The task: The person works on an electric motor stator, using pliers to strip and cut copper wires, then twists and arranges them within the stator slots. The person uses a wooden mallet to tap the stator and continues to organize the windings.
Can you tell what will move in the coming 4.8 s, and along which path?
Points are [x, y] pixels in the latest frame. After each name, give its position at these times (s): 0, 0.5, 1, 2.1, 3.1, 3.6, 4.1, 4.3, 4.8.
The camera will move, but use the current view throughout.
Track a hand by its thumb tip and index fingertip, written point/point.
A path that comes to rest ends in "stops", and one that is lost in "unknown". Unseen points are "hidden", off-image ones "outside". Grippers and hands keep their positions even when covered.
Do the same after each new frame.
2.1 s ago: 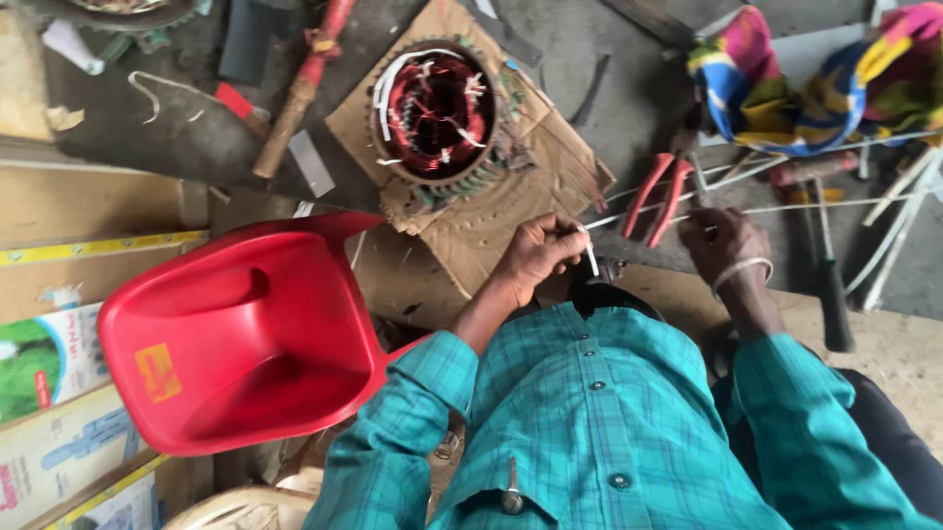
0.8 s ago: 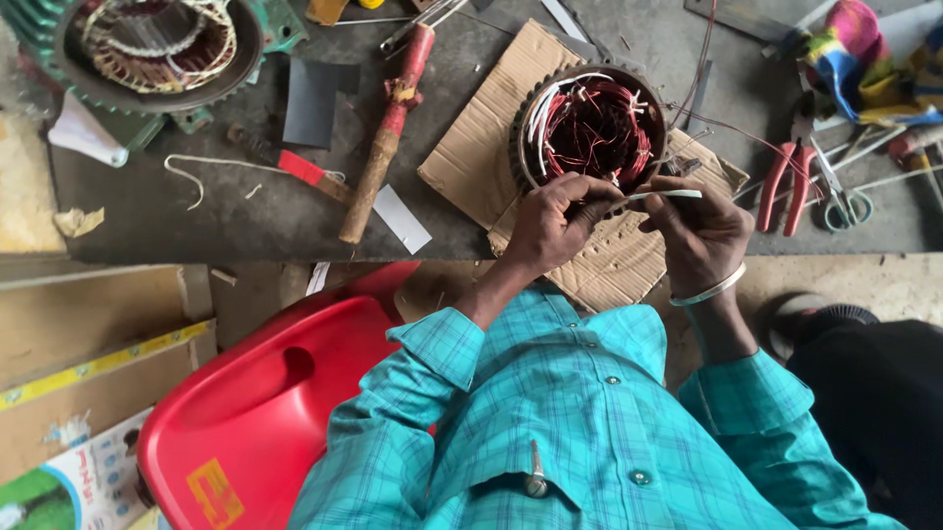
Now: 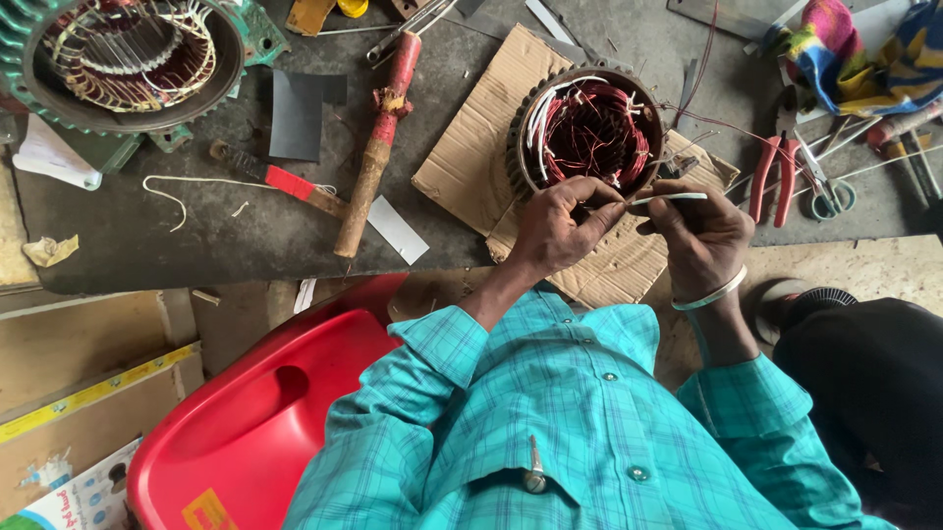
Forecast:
short white insulating sleeve: [670, 197] [654, 188] [626, 188] [569, 199] [651, 189] hidden hidden hidden hidden
copper winding lead wires: [619, 205] [614, 200] [595, 198] [546, 193] [606, 204] [610, 206] [611, 204] [600, 191] [569, 187]
left hand: [619, 207]/[618, 203] [594, 209]/[601, 191] [584, 203]/[589, 192] [532, 194]/[539, 179] [576, 200]/[582, 191] [596, 211]/[596, 201] [601, 205]/[593, 203] [595, 202]/[590, 198] [564, 199]/[555, 199]
right hand: [655, 203]/[656, 187] [627, 202]/[635, 193] [604, 199]/[610, 187] [560, 203]/[563, 193] [635, 189]/[631, 197] [632, 191]/[628, 197] [620, 193]/[626, 198] [611, 191]/[614, 195] [575, 173]/[584, 177]

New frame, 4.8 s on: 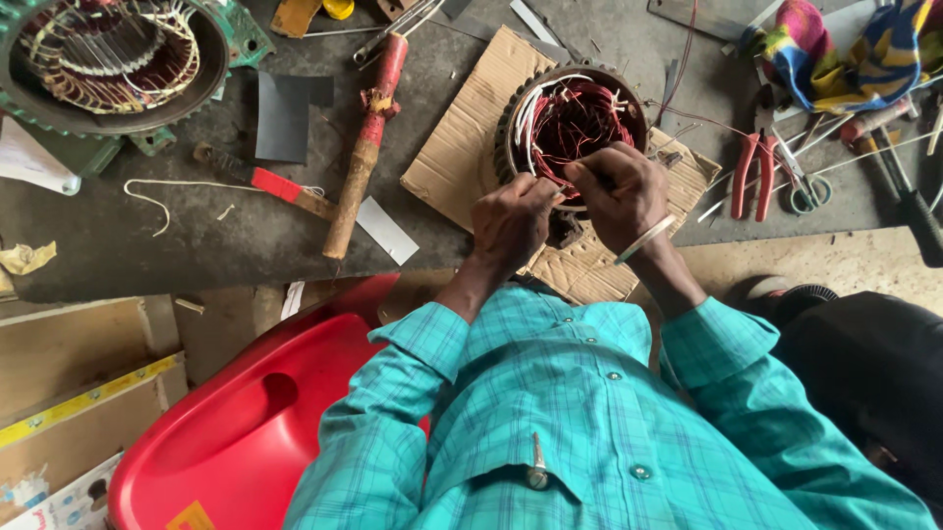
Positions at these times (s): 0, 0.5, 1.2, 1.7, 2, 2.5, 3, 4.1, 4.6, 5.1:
copper winding lead wires: [566, 183] [580, 185] [608, 191] [634, 183] [635, 181] [620, 246] [616, 247] [615, 238] [614, 254] [617, 239]
left hand: [561, 194]/[552, 194] [567, 194]/[563, 188] [592, 198]/[596, 195] [604, 206]/[600, 199] [592, 207]/[594, 200] [596, 216]/[598, 205] [610, 239]/[610, 237] [619, 225]/[608, 229] [617, 232]/[607, 232] [613, 233]/[604, 232]
right hand: [572, 168]/[580, 172] [599, 166]/[604, 174] [618, 192]/[624, 205] [826, 125]/[812, 133] [695, 126]/[708, 157] [628, 250]/[618, 253] [600, 256]/[594, 245] [628, 240]/[604, 250] [629, 261]/[646, 253] [616, 245]/[622, 248]

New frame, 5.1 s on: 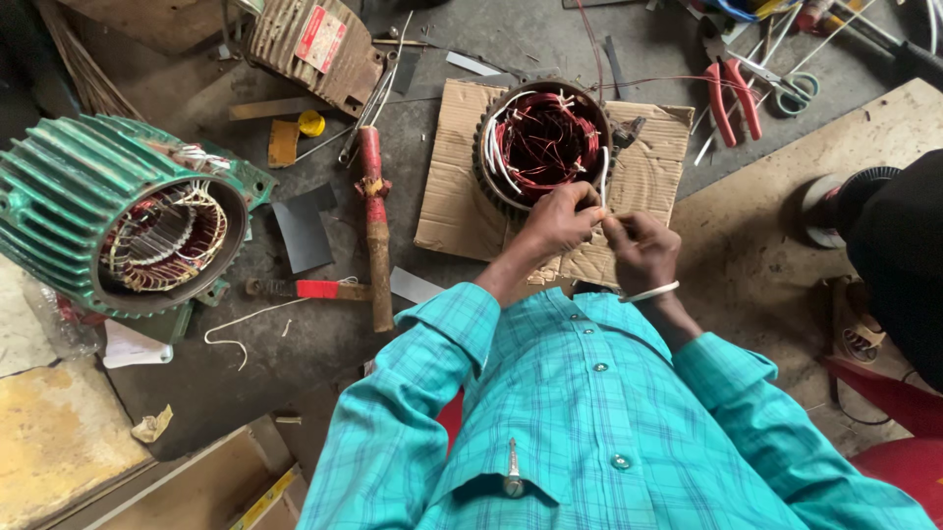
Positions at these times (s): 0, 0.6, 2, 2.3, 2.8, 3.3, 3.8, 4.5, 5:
red-handled pliers: [726, 82] [726, 82] [726, 82] [726, 82] [724, 90] [764, 202] [696, 302] [663, 300] [665, 337]
short white insulating sleeve: [604, 175] [603, 178] [602, 182] [602, 181] [608, 184] [625, 181] [621, 189] stops
copper winding lead wires: [607, 215] [608, 222] [607, 225] [611, 230] [611, 230] [625, 230] [619, 242] stops
left hand: [601, 212]/[595, 214] [602, 211]/[594, 210] [606, 215]/[598, 210] [600, 214]/[597, 216] [600, 206]/[596, 204] [630, 210]/[617, 210] [625, 224]/[603, 228] [623, 226]/[603, 228] [617, 223]/[602, 231]
right hand: [608, 220]/[616, 220] [603, 225]/[615, 224] [614, 234]/[620, 242] [655, 236]/[661, 208] [715, 146]/[737, 102] [754, 243]/[750, 227] [697, 345]/[693, 306] [658, 331]/[665, 308] [670, 363]/[643, 349]

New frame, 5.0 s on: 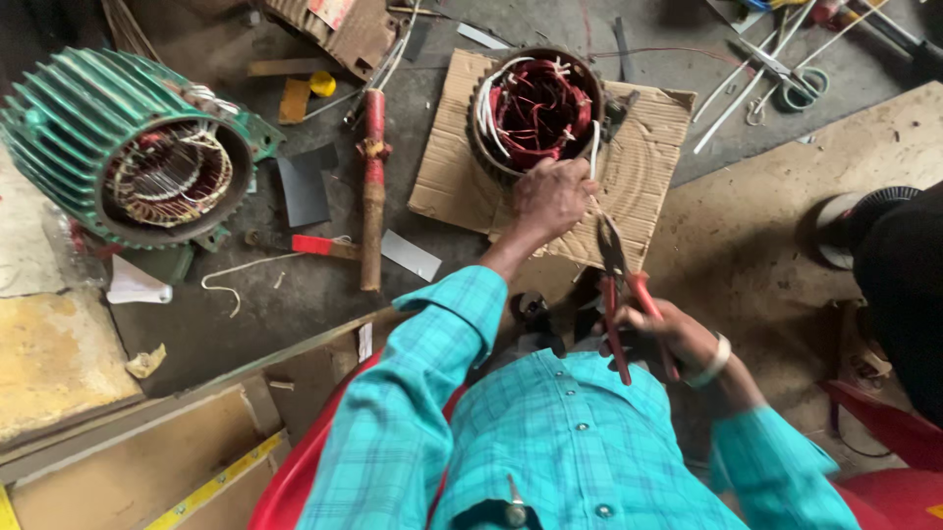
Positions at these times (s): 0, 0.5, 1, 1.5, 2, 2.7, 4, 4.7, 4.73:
red-handled pliers: [623, 291] [627, 267] [611, 263] [609, 271] [591, 276] [600, 258] [590, 277] [565, 252] [556, 246]
right hand: [632, 322]/[609, 310] [625, 306]/[634, 264] [630, 290]/[612, 277] [608, 318]/[624, 280] [605, 298]/[589, 297] [598, 307]/[614, 279] [587, 302]/[582, 303] [562, 281]/[556, 268] [559, 279]/[554, 263]

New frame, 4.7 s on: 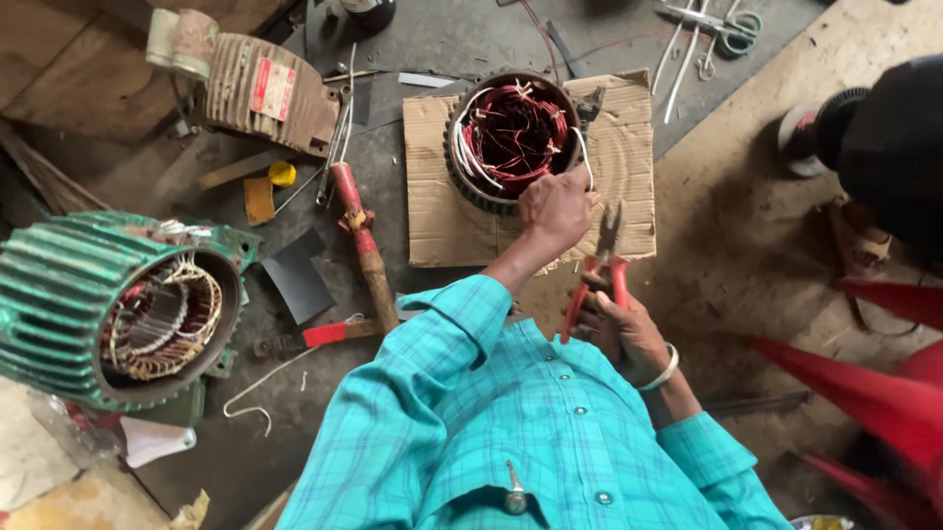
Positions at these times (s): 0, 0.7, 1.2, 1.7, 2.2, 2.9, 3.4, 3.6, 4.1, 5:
red-handled pliers: [601, 269] [587, 254] [585, 251] [595, 252] [694, 295] [651, 246] [640, 252] [638, 273] [648, 249] [657, 261]
right hand: [601, 295]/[586, 279] [579, 277]/[564, 263] [562, 273]/[552, 269] [563, 287]/[587, 273] [685, 320]/[675, 302] [660, 284]/[662, 251] [653, 283]/[654, 276] [672, 291]/[662, 303] [660, 290]/[662, 253] [674, 302]/[678, 268]

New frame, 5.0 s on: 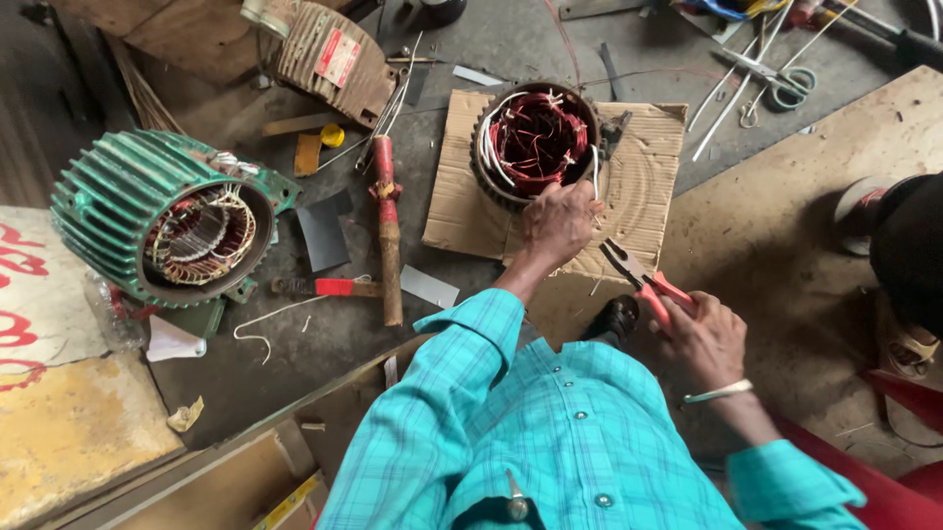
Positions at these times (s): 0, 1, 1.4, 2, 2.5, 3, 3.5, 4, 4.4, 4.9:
red-handled pliers: [650, 289] [631, 295] [654, 285] [640, 283] [660, 288] [642, 287] [680, 267] [715, 110] stops
green-handled scissors: [774, 78] [774, 78] [774, 78] [774, 78] [774, 78] [774, 78] [774, 78] [774, 78] [774, 78] [806, 86]
short white insulating sleeve: [595, 171] [596, 175] [591, 171] [596, 173] [594, 175] [595, 176] [575, 182] [600, 189] stops
copper winding lead wires: [598, 222] [600, 224] [598, 223] [600, 220] [603, 225] [597, 222] [579, 231] [604, 228] stops
left hand: [593, 204]/[587, 204] [600, 207]/[585, 208] [598, 203]/[584, 208] [601, 204]/[586, 206] [599, 204]/[582, 209] [600, 206]/[587, 210] [578, 212]/[566, 213] [577, 220]/[572, 204] [710, 234]/[706, 223] [766, 169]/[744, 158]
right hand: [657, 332]/[669, 300] [643, 319]/[634, 329] [662, 331]/[661, 295] [642, 321]/[641, 308] [664, 335]/[662, 294] [642, 324]/[649, 305] [671, 294]/[674, 303] [695, 155]/[708, 148] [737, 143]/[743, 125] [818, 114]/[825, 97]

